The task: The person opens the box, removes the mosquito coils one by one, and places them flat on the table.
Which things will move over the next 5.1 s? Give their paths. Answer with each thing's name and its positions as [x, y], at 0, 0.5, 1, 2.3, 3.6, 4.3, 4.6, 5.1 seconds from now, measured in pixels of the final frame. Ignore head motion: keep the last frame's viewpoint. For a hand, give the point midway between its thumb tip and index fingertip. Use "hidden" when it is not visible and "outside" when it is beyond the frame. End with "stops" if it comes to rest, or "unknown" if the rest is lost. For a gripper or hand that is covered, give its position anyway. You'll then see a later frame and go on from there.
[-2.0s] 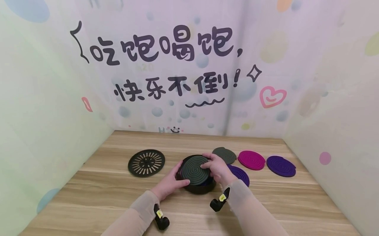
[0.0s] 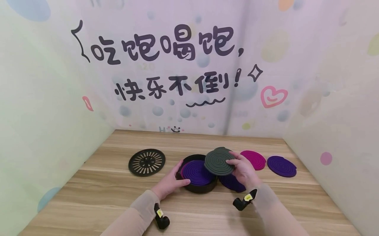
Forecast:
dark green mosquito coil: [220, 163] [233, 166] [245, 169] [267, 182] [267, 184] stops
right hand: [227, 156] [239, 159] [251, 162] [273, 176] [278, 179] [279, 178] [280, 178] [261, 163]

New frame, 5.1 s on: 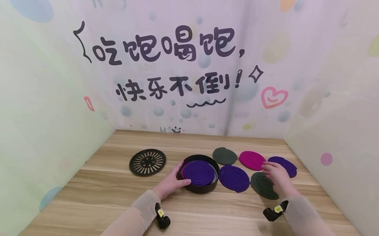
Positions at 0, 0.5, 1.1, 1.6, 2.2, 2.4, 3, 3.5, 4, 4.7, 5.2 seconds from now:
right hand: [262, 164] [230, 155] [211, 157] [206, 158] stops

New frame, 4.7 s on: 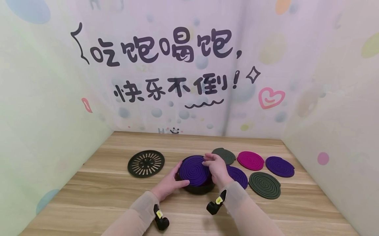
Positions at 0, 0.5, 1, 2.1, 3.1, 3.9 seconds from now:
purple mosquito coil: [195, 170] [195, 170] [195, 170] [195, 169] [211, 163] [242, 164]
right hand: [203, 159] [203, 159] [201, 159] [201, 160] [219, 155] [249, 158]

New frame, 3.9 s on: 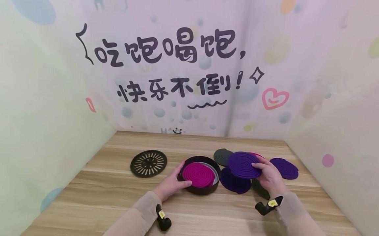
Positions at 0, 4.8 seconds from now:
purple mosquito coil: [245, 165] [304, 194]
right hand: [252, 159] [320, 178]

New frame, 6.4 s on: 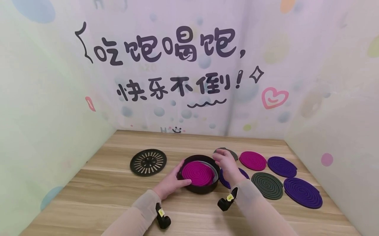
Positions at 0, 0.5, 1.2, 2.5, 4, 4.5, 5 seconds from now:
right hand: [214, 152] [206, 157] [205, 158] [203, 161] [205, 158] [203, 159] [201, 159]

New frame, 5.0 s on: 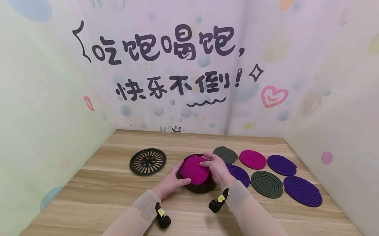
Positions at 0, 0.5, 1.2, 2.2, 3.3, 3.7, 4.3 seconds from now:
magenta mosquito coil: [195, 170] [195, 169] [198, 166] [215, 165] [242, 184] [248, 197] [249, 211]
right hand: [201, 158] [199, 160] [203, 157] [220, 158] [244, 174] [248, 186] [247, 197]

